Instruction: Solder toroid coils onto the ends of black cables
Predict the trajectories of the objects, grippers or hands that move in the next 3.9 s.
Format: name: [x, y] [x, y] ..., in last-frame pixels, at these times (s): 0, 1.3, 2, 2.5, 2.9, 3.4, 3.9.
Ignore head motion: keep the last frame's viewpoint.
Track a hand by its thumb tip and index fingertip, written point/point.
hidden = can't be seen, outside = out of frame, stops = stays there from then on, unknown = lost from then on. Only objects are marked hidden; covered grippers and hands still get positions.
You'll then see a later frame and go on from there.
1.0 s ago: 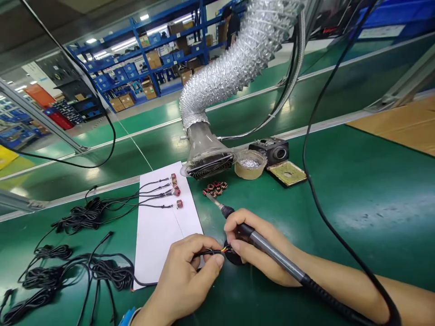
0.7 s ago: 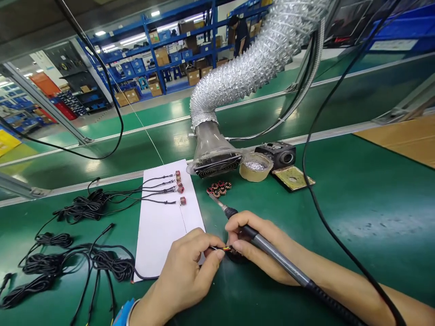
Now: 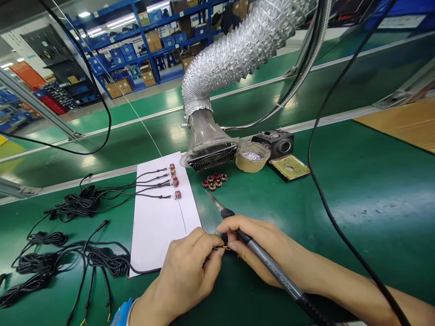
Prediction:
copper-wound toroid coil: hidden [232, 242] [235, 250] [235, 240] [238, 241] [240, 240] [242, 241]
thin solder wire: [160, 154] [150, 158] [151, 157] [146, 158] [143, 159] stops
left hand: [217, 250]/[224, 248] [214, 242]/[218, 243] [217, 246]/[223, 248] [220, 242]/[223, 248] stops
right hand: [234, 242]/[221, 235] [232, 255]/[221, 229] [232, 261]/[219, 233] [227, 248]/[220, 227] [230, 249]/[222, 227] [233, 249]/[222, 230] [235, 246]/[221, 229]

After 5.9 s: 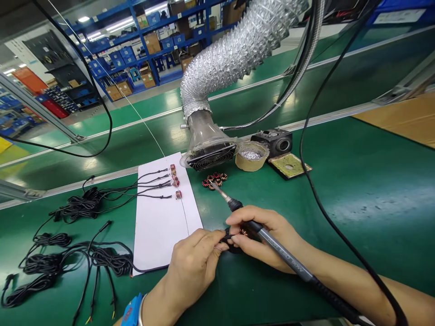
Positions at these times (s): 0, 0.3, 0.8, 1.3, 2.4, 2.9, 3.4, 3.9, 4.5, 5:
soldering iron: [266, 237] [267, 238] [265, 252] [264, 244] [175, 189] [176, 189] [206, 216] [268, 217] [233, 185] [250, 209]
bundled black cable: [112, 260] [112, 260] [108, 263] [115, 272] [94, 206] [89, 208] [84, 210] [84, 210] [83, 206] [83, 206]
copper-wound toroid coil: [243, 233] [243, 236] hidden hidden hidden hidden [178, 188] stops
thin solder wire: [162, 153] [160, 154] [148, 159] [102, 163] [94, 155] [90, 151] [133, 158] [145, 147] [168, 154] [165, 150]
left hand: [218, 243]/[227, 233] [219, 244]/[227, 235] [217, 239]/[225, 242] [108, 280]/[124, 252] [86, 204]/[94, 197] [81, 207]/[92, 196] [135, 202]/[143, 199] [151, 194]/[155, 195] [184, 193]/[188, 188] [189, 202]/[196, 198]
right hand: [236, 236]/[227, 226] [237, 240]/[226, 226] [238, 241]/[228, 240] [237, 237]/[229, 234] [171, 190]/[164, 188] [175, 192]/[162, 187] [186, 204]/[178, 202] [242, 202]/[235, 196] [227, 185]/[227, 174] [234, 209]/[234, 197]

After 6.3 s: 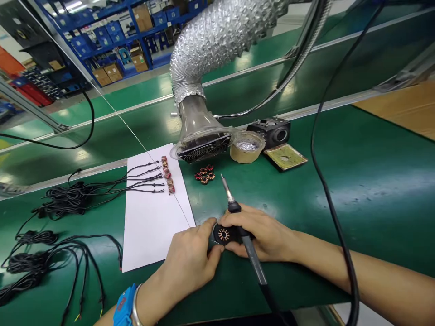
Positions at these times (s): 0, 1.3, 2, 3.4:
soldering iron: [245, 237] [263, 241] [258, 249] [252, 246]
left hand: [216, 244]/[217, 223] [227, 227]/[215, 242] [218, 238]/[218, 233] [217, 233]/[218, 240]
right hand: [232, 241]/[226, 228] [247, 231]/[238, 229] [242, 236]/[230, 230] [240, 233]/[228, 226]

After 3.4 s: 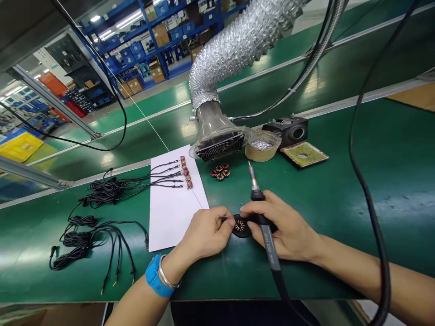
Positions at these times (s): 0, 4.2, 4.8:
soldering iron: [265, 230] hidden [276, 235]
bundled black cable: hidden [91, 262] [101, 258]
thin solder wire: [166, 148] [116, 163] [153, 141]
left hand: [233, 222]/[233, 229] [138, 232]/[141, 245] [153, 233]/[160, 234]

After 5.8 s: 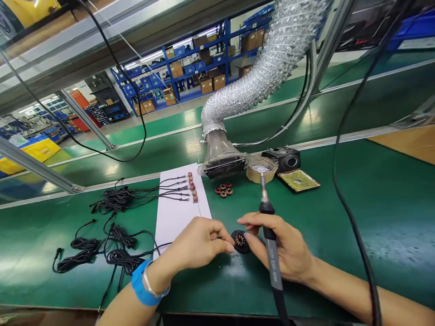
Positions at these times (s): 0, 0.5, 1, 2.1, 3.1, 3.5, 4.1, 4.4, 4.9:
soldering iron: [271, 243] [246, 241] [256, 231] [251, 240] [255, 244] [257, 243] [258, 251] [240, 253] [258, 238]
bundled black cable: [124, 260] [127, 257] [130, 250] [132, 250] [138, 247] [137, 247] stops
thin solder wire: [188, 168] [165, 158] [167, 158] [179, 155] [188, 157] [176, 163] [179, 162] [171, 162] [169, 165]
left hand: [230, 251]/[230, 254] [229, 240]/[235, 236] [228, 227]/[231, 243] [227, 228]/[227, 234] [230, 228]/[224, 236] [239, 248]/[227, 252] [234, 240]/[227, 246] [231, 249]/[234, 261] [235, 243]/[229, 249]
right hand: [251, 234]/[246, 222] [235, 233]/[228, 226] [235, 228]/[237, 216] [235, 235]/[235, 224] [238, 237]/[237, 232] [238, 241]/[235, 232] [240, 243]/[234, 239] [231, 242]/[218, 242] [238, 237]/[236, 231]

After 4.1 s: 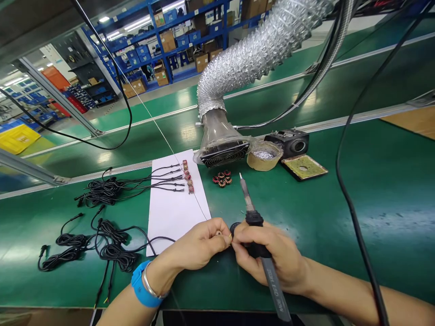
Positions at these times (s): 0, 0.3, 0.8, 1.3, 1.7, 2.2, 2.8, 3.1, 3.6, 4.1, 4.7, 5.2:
soldering iron: [264, 254] [244, 257] [263, 236] [263, 252] [295, 245] [338, 255] [326, 249] [323, 258] [330, 276] [331, 275] [269, 250] [277, 256]
bundled black cable: [119, 255] [117, 259] [119, 256] [123, 253] [125, 252] [129, 249] [131, 247] [131, 248] [133, 248] [133, 246] [135, 247] [137, 248]
thin solder wire: [171, 149] [161, 149] [158, 153] [160, 152] [166, 154] [169, 155] stops
left hand: [235, 239]/[226, 244] [230, 247]/[235, 260] [236, 241]/[229, 246] [236, 239]/[233, 248] [231, 232]/[232, 238] [230, 230]/[232, 237] [232, 229]/[232, 237] [233, 230]/[232, 237] [231, 230]/[232, 238] [231, 229]/[232, 238] [237, 231]/[234, 244] [240, 234]/[235, 244]
right hand: [242, 242]/[237, 241] [233, 243]/[218, 246] [240, 234]/[237, 228] [246, 249]/[236, 247] [264, 228]/[257, 219] [295, 244]/[285, 231] [287, 238]/[279, 233] [287, 248]/[276, 239] [291, 263]/[274, 246] [291, 260]/[275, 243] [254, 235]/[239, 233] [261, 238]/[247, 235]

